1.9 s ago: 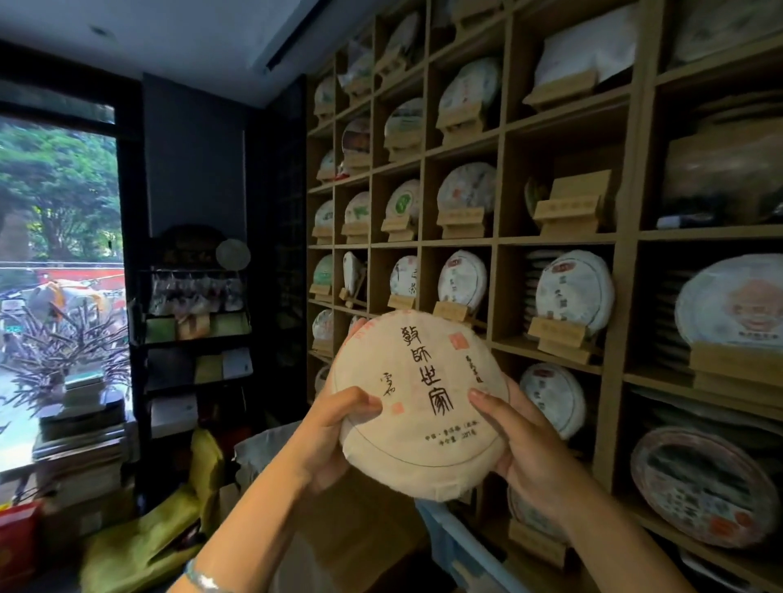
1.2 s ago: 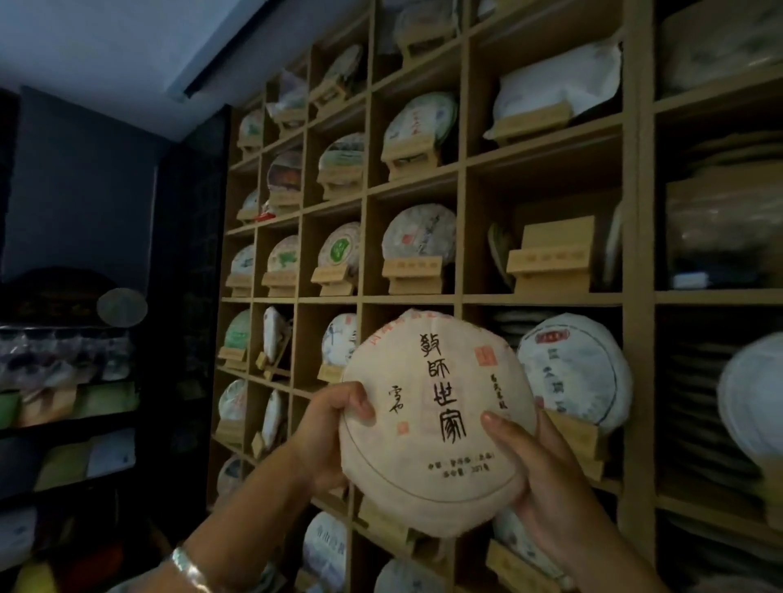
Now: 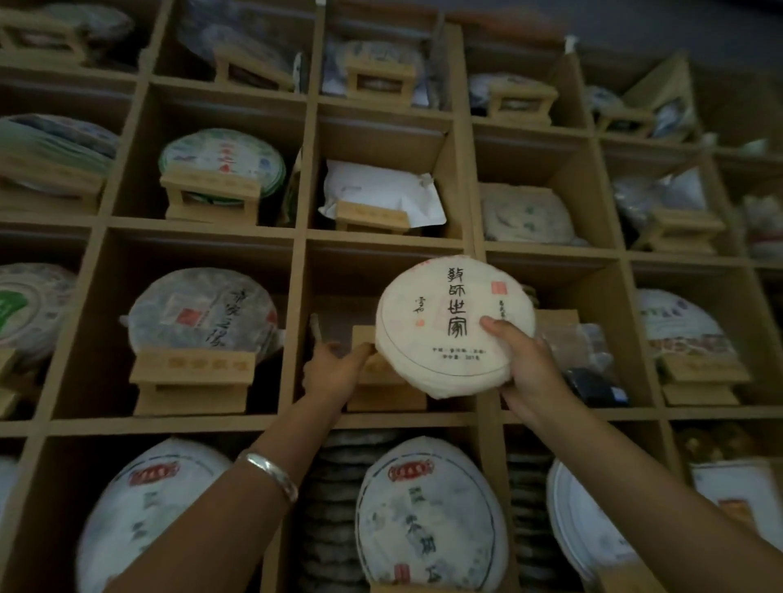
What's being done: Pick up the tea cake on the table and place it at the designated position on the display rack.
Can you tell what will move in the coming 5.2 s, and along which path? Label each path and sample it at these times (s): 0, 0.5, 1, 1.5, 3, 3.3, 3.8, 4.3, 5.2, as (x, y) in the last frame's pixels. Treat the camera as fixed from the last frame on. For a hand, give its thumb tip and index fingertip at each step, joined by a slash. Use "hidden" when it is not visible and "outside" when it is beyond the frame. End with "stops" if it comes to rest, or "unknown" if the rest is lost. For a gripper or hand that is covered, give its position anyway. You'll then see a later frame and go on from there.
cream tea cake with black calligraphy: (455, 326) (474, 315) (481, 288) (470, 255) (424, 320) (409, 312) (400, 303) (392, 317) (382, 321)
wooden tea cake stand: (383, 377) (395, 369) (394, 362) (422, 364) (424, 404) (412, 392) (402, 371) (392, 377) (382, 379)
left hand: (372, 341)/(336, 340) (396, 369)/(361, 363) (384, 371)/(354, 346) (392, 372)/(381, 339) (397, 397)/(384, 374) (389, 384)/(373, 363) (382, 363)/(365, 345) (377, 371)/(363, 361) (364, 364)/(332, 356)
right hand: (479, 323)/(478, 304) (495, 312)/(496, 295) (503, 292)/(505, 272) (491, 264)/(494, 244) (465, 269)/(462, 284) (451, 261)/(477, 269) (435, 260)/(459, 269) (426, 286)/(445, 287) (421, 310)/(450, 294)

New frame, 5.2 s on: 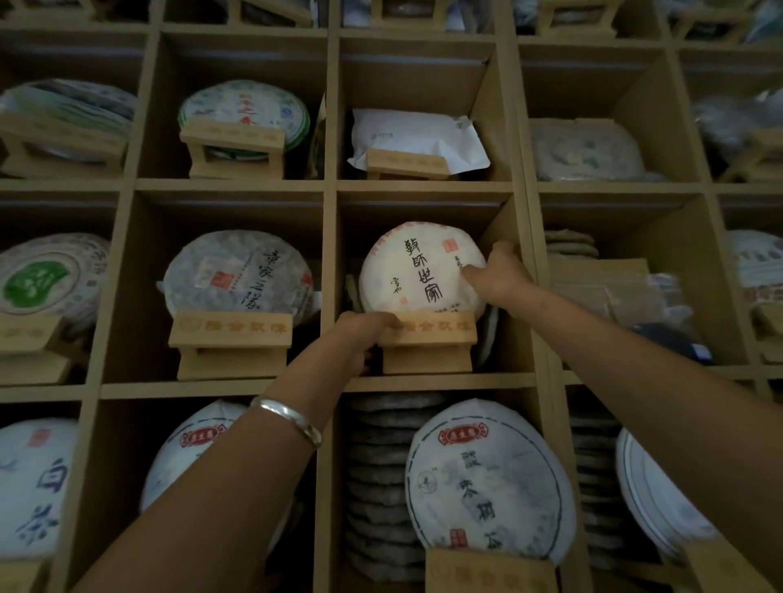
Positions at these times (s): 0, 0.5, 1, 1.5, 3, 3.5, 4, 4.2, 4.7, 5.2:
wooden tea cake stand: (427, 339) (417, 361) stops
left hand: (407, 324)/(371, 318) (277, 326)/(261, 332) unknown
right hand: (467, 264)/(498, 245) (385, 264)/(398, 236) outside unknown

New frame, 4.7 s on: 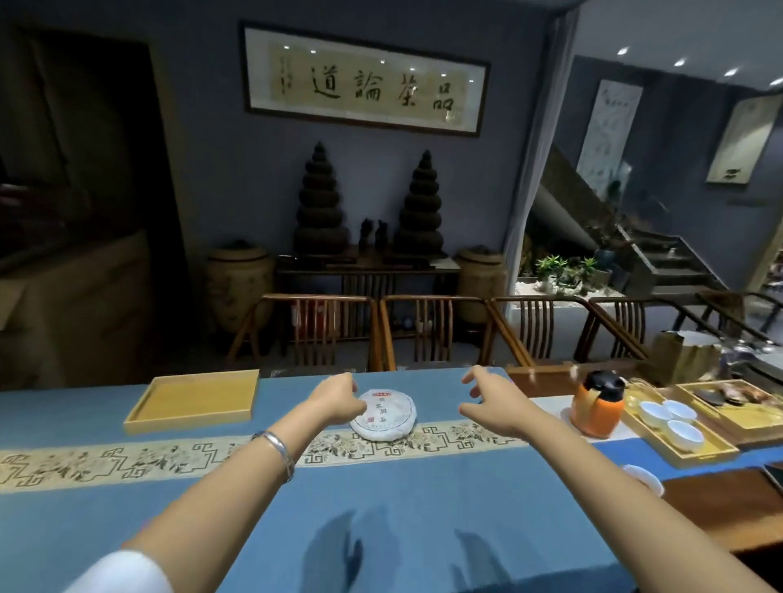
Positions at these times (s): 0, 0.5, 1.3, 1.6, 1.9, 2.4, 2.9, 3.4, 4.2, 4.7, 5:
white tea cake with red label and green characters: (383, 415) (383, 415) (383, 413) (383, 413) (378, 399) (293, 397) outside hidden hidden hidden hidden
left hand: (359, 406)/(356, 395) (350, 397)/(341, 391) (371, 407)/(357, 409) (373, 409)/(356, 405) (365, 396)/(350, 395) (280, 403)/(236, 410) outside unknown
right hand: (459, 405)/(463, 380) (411, 404)/(419, 391) (392, 401)/(404, 397) (399, 401)/(404, 395) (398, 384)/(403, 376) (317, 349)/(303, 338) (6, 569)/outside unknown

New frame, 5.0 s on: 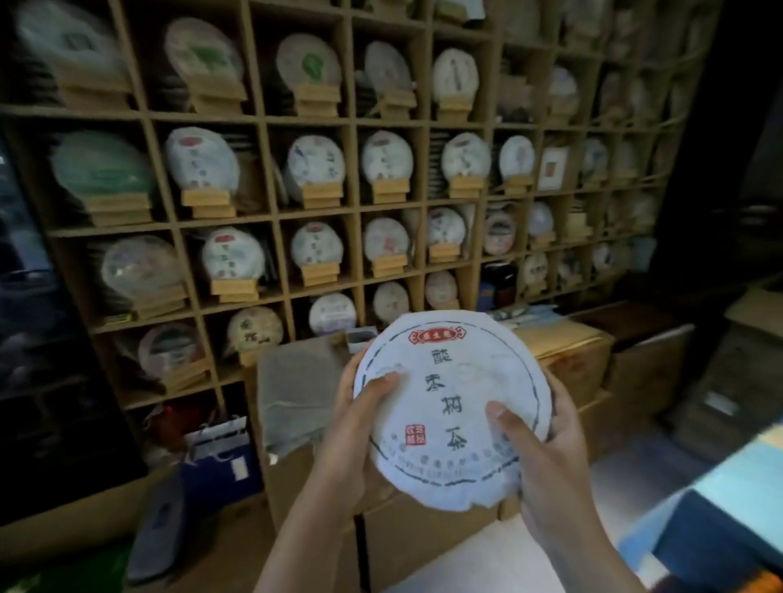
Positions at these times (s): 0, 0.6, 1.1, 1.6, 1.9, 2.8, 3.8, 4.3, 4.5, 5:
white tea cake with red label and green characters: (451, 410) (515, 283) (573, 255) (620, 229) (656, 233) (689, 212) (614, 215) stops
left hand: (401, 377)/(382, 344) (501, 282)/(479, 256) (561, 254)/(547, 233) (608, 229)/(599, 211) (644, 234)/(635, 218) (684, 212)/(661, 203) (611, 211)/(595, 209) (580, 235)/(567, 228) (578, 233)/(561, 229) (577, 237)/(561, 233)
right hand: (489, 409)/(527, 360) (532, 284)/(562, 273) (589, 255)/(610, 245) (634, 230)/(658, 220) (668, 234)/(694, 224) (721, 206)/(730, 201) (624, 214)/(617, 210) stops

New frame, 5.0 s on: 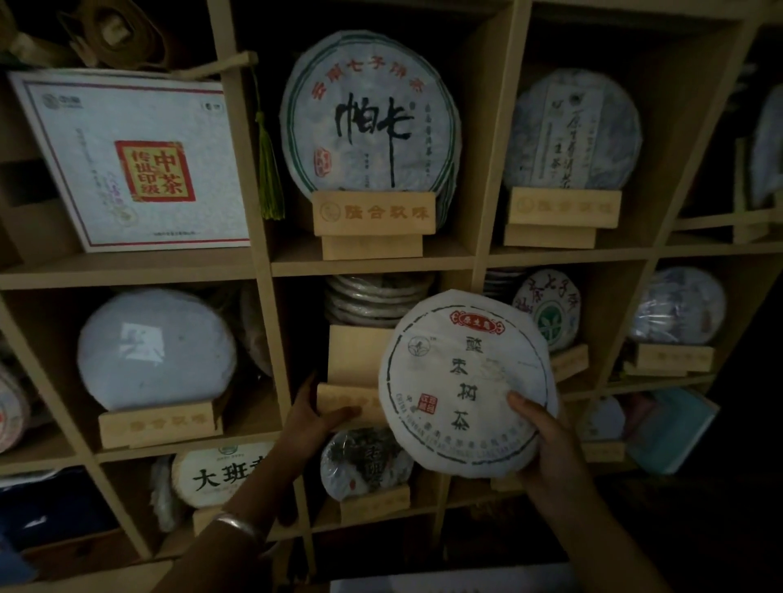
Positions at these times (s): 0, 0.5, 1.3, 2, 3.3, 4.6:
white tea cake with red label and green characters: (467, 384) (497, 375) (504, 351) (472, 391) (378, 359) (369, 336)
wooden tea cake stand: (356, 385) (374, 398) (447, 518) (444, 546) (368, 452) (356, 401)
left hand: (355, 411)/(327, 375) (377, 432)/(355, 393) (421, 531)/(419, 443) (415, 545)/(417, 450) (350, 450)/(347, 404) (340, 392)/(321, 366)
right hand: (505, 399)/(507, 359) (542, 399)/(531, 360) (558, 391)/(580, 322) (577, 393)/(576, 340) (414, 439)/(439, 374) (389, 403)/(412, 352)

